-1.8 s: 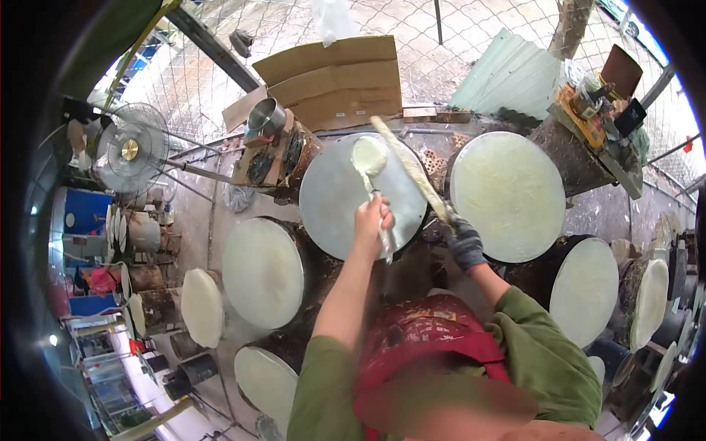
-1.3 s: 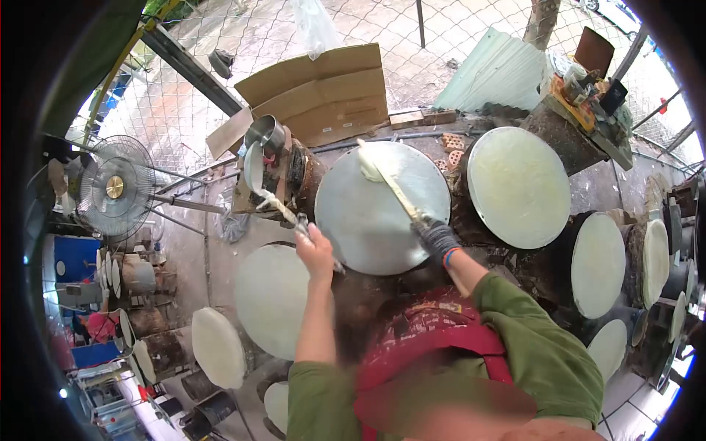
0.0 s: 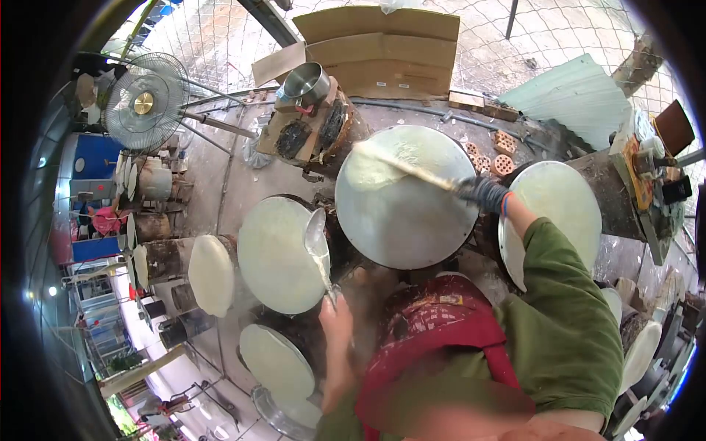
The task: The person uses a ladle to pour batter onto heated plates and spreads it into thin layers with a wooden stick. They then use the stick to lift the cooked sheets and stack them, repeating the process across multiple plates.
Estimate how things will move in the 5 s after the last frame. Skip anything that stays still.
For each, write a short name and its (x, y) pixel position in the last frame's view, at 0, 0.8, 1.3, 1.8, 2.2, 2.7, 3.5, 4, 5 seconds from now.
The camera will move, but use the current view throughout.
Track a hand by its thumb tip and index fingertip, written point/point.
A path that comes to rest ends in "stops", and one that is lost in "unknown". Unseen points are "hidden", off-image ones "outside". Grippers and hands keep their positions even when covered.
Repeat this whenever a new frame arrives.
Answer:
metal ladle: (323, 268) (321, 251) (349, 257) (316, 287) (307, 300) (342, 304) (354, 305) (368, 300) (383, 247)
long wooden stick: (430, 178) (420, 197) (425, 219) (372, 256) (421, 262) (435, 270) (457, 153) (457, 242) (427, 267)
left hand: (339, 295)/(340, 299) (336, 279)/(333, 283) (353, 294)/(347, 297) (328, 324)/(326, 317) (316, 334)/(318, 334) (358, 340)/(360, 338) (374, 340)/(375, 337) (385, 335)/(388, 334) (389, 255)/(392, 261)
right hand: (457, 194)/(459, 193) (452, 196)/(453, 195) (460, 220)/(462, 221) (381, 276)/(378, 272) (413, 276)/(412, 278) (445, 281)/(447, 272) (461, 169)/(470, 168) (475, 260)/(469, 263) (436, 288)/(433, 288)

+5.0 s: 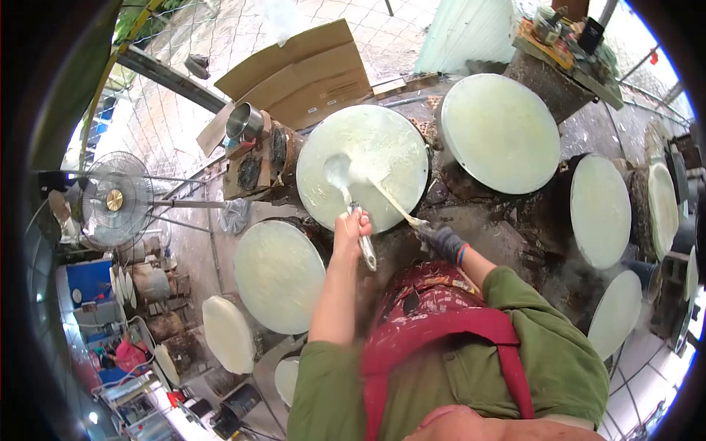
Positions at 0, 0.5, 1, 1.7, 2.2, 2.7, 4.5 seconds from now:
metal ladle: (349, 203) (343, 228) (318, 241) (616, 263) (634, 266) (622, 241) outside
long wooden stick: (404, 212) (408, 220) (404, 238) (607, 359) (641, 306) (660, 317) (637, 267)
thin round cooked sheet: (616, 314) (616, 314) (616, 314) (616, 314) (621, 320) (645, 338) (661, 209)
left hand: (358, 208)/(363, 212) (348, 229)/(356, 232) (306, 253)/(324, 250) (602, 272)/(609, 287) (631, 274)/(631, 285) (614, 242)/(618, 256) outside
right hand: (422, 226)/(421, 229) (418, 244)/(418, 242) (422, 262)/(423, 246) (602, 360)/(604, 360) (637, 326)/(641, 321) (661, 347)/(666, 337) (629, 279)/(635, 270)

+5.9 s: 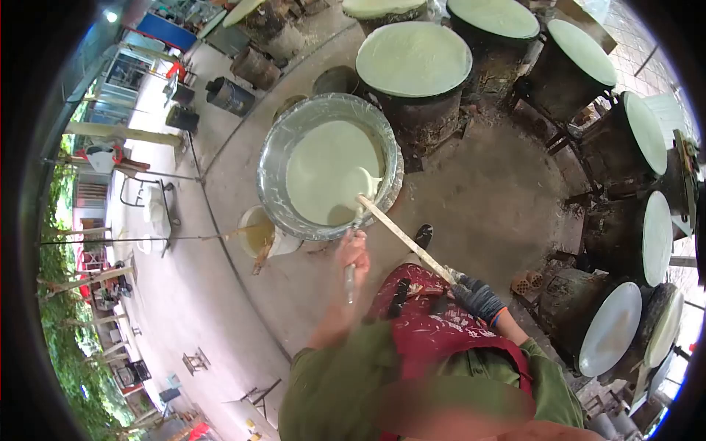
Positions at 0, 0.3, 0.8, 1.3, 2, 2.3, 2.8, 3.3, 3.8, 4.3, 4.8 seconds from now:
metal ladle: (359, 220) (266, 152) (495, 99) (645, 341) (655, 323) (655, 300) (657, 283) (653, 281) (649, 277) (645, 280) (625, 286)
long wooden stick: (421, 254) (485, 205) (563, 254) (561, 381) (603, 351) (600, 348) (607, 340) (605, 364) (610, 350) (607, 346) (600, 346)
left hand: (351, 235)/(355, 231) (267, 178)/(281, 174) (480, 110)/(487, 132) (646, 332)/(637, 342) (642, 325)/(645, 319) (649, 295)/(648, 292) (648, 285)/(647, 285) (644, 287)/(640, 288) (639, 285)/(638, 284) (637, 280)/(637, 275) (620, 278)/(620, 272)
right hand: (452, 293)/(452, 282) (498, 274)/(501, 254) (544, 294)/(551, 286) (538, 385)/(541, 385) (600, 347)/(594, 345) (597, 345)/(590, 343) (596, 343)/(593, 345) (597, 370)/(594, 370) (600, 362)/(598, 361) (597, 364)/(596, 361) (589, 367)/(586, 363)

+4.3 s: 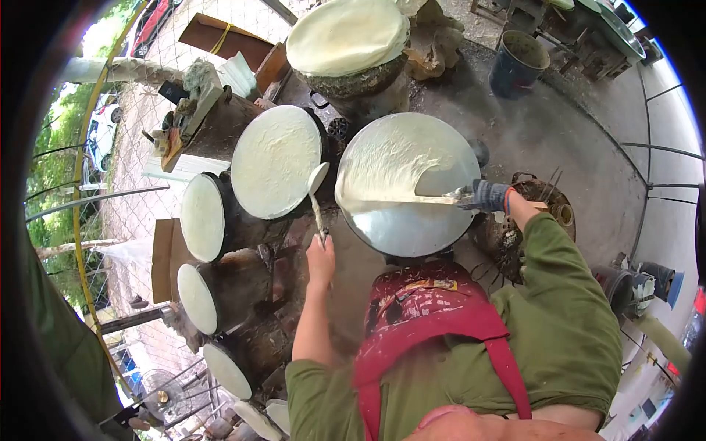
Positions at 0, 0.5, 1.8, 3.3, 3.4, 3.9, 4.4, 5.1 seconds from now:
metal ladle: (318, 212) (348, 251) (301, 309) (398, 192) (411, 180) (398, 229) (341, 281) (216, 390)
long wooden stick: (430, 200) (435, 218) (438, 240) (480, 217) (478, 229) (442, 240) (430, 245) (250, 296)
left hand: (329, 238)/(325, 239) (346, 285)/(340, 286) (317, 326)/(321, 328) (402, 204)/(405, 213) (415, 185)/(417, 195) (406, 234)/(412, 240) (332, 299)/(345, 308) (223, 397)/(227, 394)
right hand: (460, 206)/(458, 199) (469, 227)/(467, 222) (438, 263)/(443, 256) (488, 241)/(486, 240) (487, 252)/(484, 248) (448, 271)/(442, 274) (452, 270)/(455, 260) (267, 312)/(266, 297)

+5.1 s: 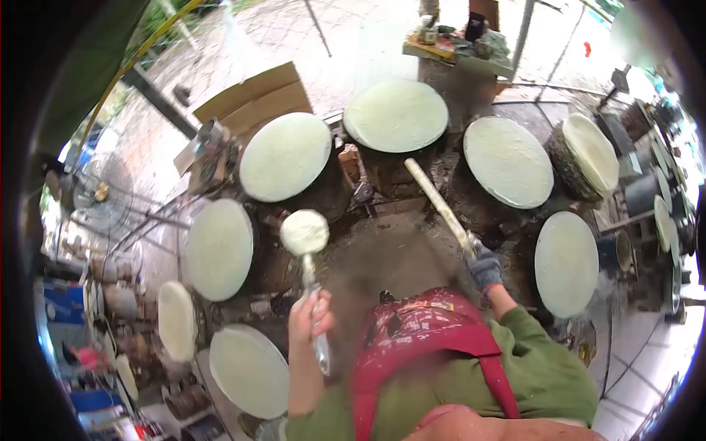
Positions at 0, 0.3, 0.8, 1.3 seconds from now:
metal ladle: (310, 276) (276, 254) (319, 131) (322, 89)
long wooden stick: (455, 224) (480, 172) (457, 115) (401, 64)
left hand: (312, 293)/(326, 295) (273, 269)/(288, 268) (308, 148)/(325, 140) (310, 97)/(326, 96)
right hand: (466, 252)/(472, 239) (485, 196)/(495, 186) (463, 128)/(468, 119) (422, 81)/(425, 74)

